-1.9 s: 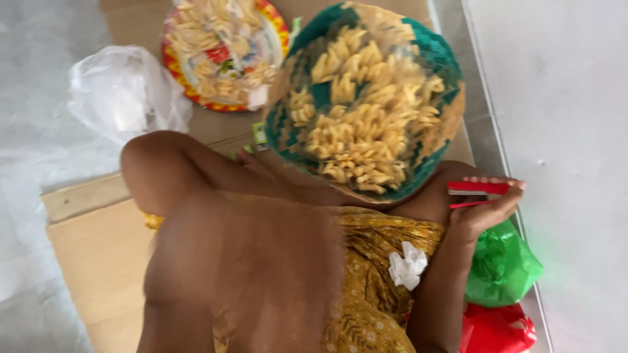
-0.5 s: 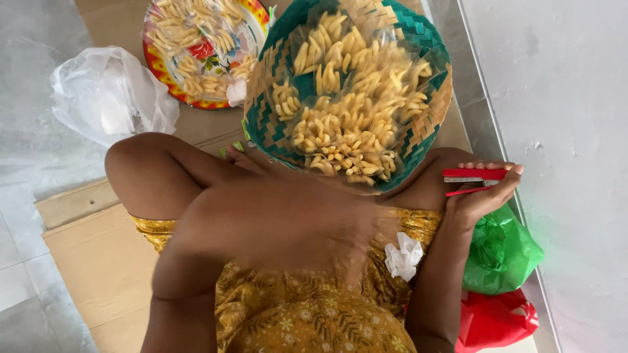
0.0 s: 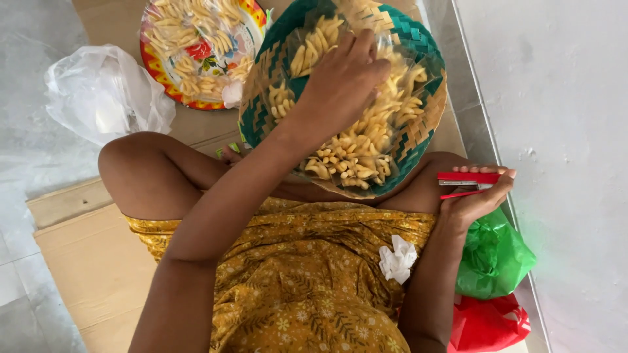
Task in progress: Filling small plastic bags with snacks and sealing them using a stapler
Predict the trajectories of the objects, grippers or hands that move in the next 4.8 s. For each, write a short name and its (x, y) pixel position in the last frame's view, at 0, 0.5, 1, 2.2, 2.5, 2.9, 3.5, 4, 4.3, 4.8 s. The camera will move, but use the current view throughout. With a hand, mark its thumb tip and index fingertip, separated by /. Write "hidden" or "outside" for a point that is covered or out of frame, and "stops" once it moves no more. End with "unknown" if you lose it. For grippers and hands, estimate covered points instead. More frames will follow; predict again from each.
red stapler: (468, 182) (467, 183) (465, 182) (438, 219) (437, 218) (419, 216) (394, 201) (422, 191) (412, 202) (405, 201)
small clear snack bag: (369, 67) (373, 76) (340, 119) (351, 211) (350, 212) (350, 215) (345, 205) (349, 195) (346, 196) (342, 205)
left hand: (362, 72)/(367, 82) (382, 83)/(370, 91) (325, 91)/(320, 84) (374, 217)/(373, 207) (375, 218)/(374, 209) (378, 233)/(376, 181) (371, 215)/(369, 178) (360, 202)/(358, 191) stops
right hand: (509, 176)/(491, 172) (510, 175)/(492, 173) (509, 175)/(489, 173) (523, 263)/(475, 207) (521, 257)/(474, 207) (490, 238)/(452, 203) (451, 188)/(427, 185) (487, 187)/(457, 173) (471, 229)/(447, 185) (474, 215)/(439, 188)

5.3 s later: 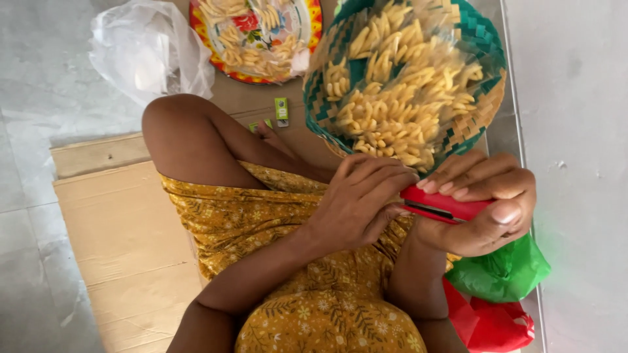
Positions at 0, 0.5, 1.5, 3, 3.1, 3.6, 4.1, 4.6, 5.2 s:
red stapler: (444, 206) (465, 206) (483, 168) (582, 213) (584, 216) (610, 238) (619, 238) (578, 216) (557, 224)
small clear snack bag: (392, 201) (402, 197) (276, 24) hidden hidden hidden hidden hidden hidden
small clear snack bag: hidden hidden hidden (431, 38) (431, 38) (444, 39) (470, 18) (414, 154) (404, 197)
left hand: (404, 209)/(414, 177) (397, 204)/(406, 184) (271, 38)/(270, 17) (320, 23)/outside (346, 26)/(353, 0) (457, 44)/(464, 35) (483, 6)/(483, 4) (428, 159)/(428, 123) (434, 207)/(429, 200)
right hand: (509, 206)/(479, 195) (517, 206)/(516, 192) (547, 183)/(532, 150) outside outside outside outside outside outside/(612, 224)

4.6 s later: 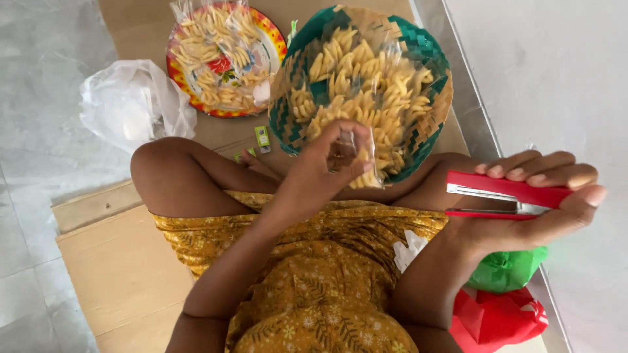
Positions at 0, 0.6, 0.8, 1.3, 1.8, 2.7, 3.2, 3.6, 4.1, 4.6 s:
red stapler: (503, 197) (457, 207) (451, 208) (444, 211) (412, 216) (428, 201) (428, 204) (411, 201) (405, 206) (402, 202)
small clear snack bag: (361, 162) (354, 203) (360, 204) (365, 215) (364, 216) (363, 206) stops
left hand: (369, 165)/(366, 132) (380, 208)/(373, 202) (385, 216)/(378, 206) (388, 213)/(381, 209) (388, 228)/(387, 191) (382, 216)/(380, 198) (374, 204)/(374, 196) (373, 204)/(371, 197) (381, 222)/(379, 180) (378, 216)/(380, 185)
right hand: (596, 196)/(544, 183) (548, 247)/(503, 200) (529, 245)/(490, 200) (524, 238)/(478, 199) (454, 221)/(444, 208) (501, 195)/(471, 183) (493, 232)/(471, 196) (474, 212)/(445, 188) (467, 216)/(443, 195) (448, 184)/(436, 187)

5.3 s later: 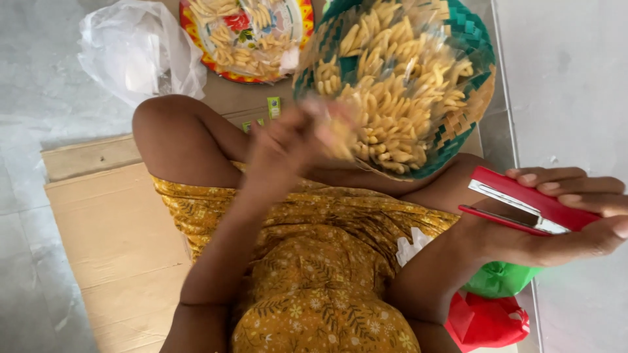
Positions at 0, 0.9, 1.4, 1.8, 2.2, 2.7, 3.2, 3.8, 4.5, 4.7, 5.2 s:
red stapler: (525, 204) (511, 182) (521, 191) (533, 205) (544, 214) (546, 222) (541, 218) (446, 196) (457, 190) (518, 217) (512, 230)
small clear snack bag: (334, 127) (239, 20) hidden hidden hidden hidden hidden hidden hidden hidden hidden
small clear snack bag: hidden hidden (366, 148) (366, 148) (366, 148) (363, 150) (379, 161) (401, 186) (387, 176) (383, 182) (402, 206)
left hand: (325, 145)/(327, 110) (240, 35)/(235, 15) (242, 52)/(250, 30) (254, 33)/(252, 17) (348, 136)/(347, 135) (379, 167)/(369, 162) (395, 159)/(386, 155) (415, 181)/(416, 167) (397, 180)/(400, 167) (402, 191)/(403, 182) (416, 216)/(421, 202)
right hand: (620, 243)/(573, 203) (562, 210)/(566, 170) (589, 228)/(602, 180) (614, 240)/(590, 194) outside/(593, 204) outside/(594, 222) outside/(589, 211) (408, 181)/(423, 180) (442, 162)/(457, 155) (575, 252)/(556, 206) outside/(569, 230)

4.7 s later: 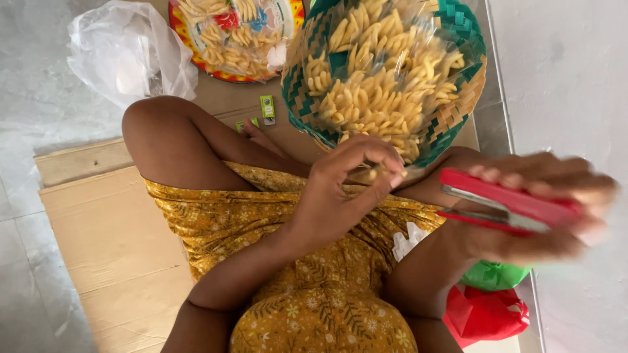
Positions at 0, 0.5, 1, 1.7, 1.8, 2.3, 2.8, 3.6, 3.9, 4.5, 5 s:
red stapler: (505, 204) (497, 215) (494, 212) (452, 207) (454, 205) (485, 200) (482, 207) (460, 211) (456, 206) (506, 202) (499, 189)
small clear snack bag: (375, 175) (395, 198) (394, 200) (389, 201) (391, 198) (396, 192) (395, 196) (394, 204) (392, 202) (369, 161) (205, 17)
left hand: (394, 183)/(394, 174) (408, 207)/(413, 193) (410, 208)/(413, 197) (402, 210)/(416, 182) (409, 211)/(419, 179) (409, 201)/(413, 185) (413, 197)/(410, 186) (410, 216)/(420, 180) (411, 209)/(422, 179) (377, 175)/(388, 146) (205, 22)/(198, 12)
right hand: (560, 236)/(542, 193) (612, 272)/(551, 214) (604, 257)/(548, 210) (521, 217)/(509, 201) (521, 218)/(511, 199) (572, 229)/(541, 189) (565, 252)/(526, 204) (418, 231)/(506, 206) (523, 219)/(505, 196) (600, 246)/(562, 193) (559, 226)/(536, 170)

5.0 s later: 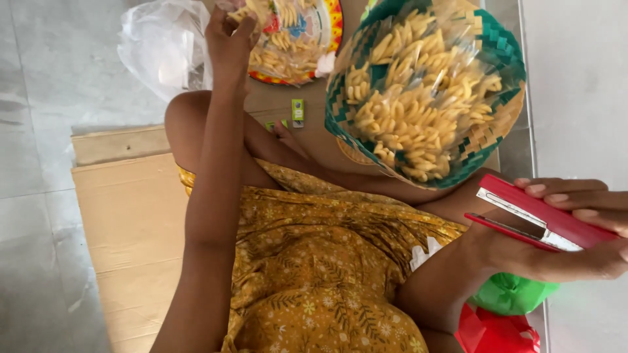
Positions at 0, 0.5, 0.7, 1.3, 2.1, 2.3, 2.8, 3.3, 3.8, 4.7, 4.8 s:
red stapler: (538, 217) (521, 196) (515, 192) (531, 201) (547, 216) (548, 215) (540, 212) (547, 224) (544, 220) (518, 225) (513, 222)
small clear snack bag: (250, 14) (264, 7) (272, 7) hidden hidden hidden hidden hidden hidden hidden hidden
small clear snack bag: (357, 84) (357, 84) (357, 84) (357, 84) (347, 80) (346, 36) (398, 118) (427, 194) (431, 201) (432, 211) (431, 211)
left hand: (250, 18)/(245, 8) (260, 25)/(262, 9) (265, 30)/(267, 11) (263, 26)/(263, 3) (339, 56)/(334, 60) (342, 41)/(342, 34) (396, 121)/(397, 86) (435, 207)/(452, 193) (440, 214)/(458, 198) (450, 226)/(473, 190) (447, 223)/(468, 192)
right hand: (602, 261)/(578, 202) (537, 201)/(598, 222) (553, 203)/(593, 212) (578, 235)/outside outside/(602, 211) outside/(608, 215) outside/(597, 209) outside/(604, 231) outside/(599, 224) (601, 260)/(569, 226) (592, 247)/(568, 218)

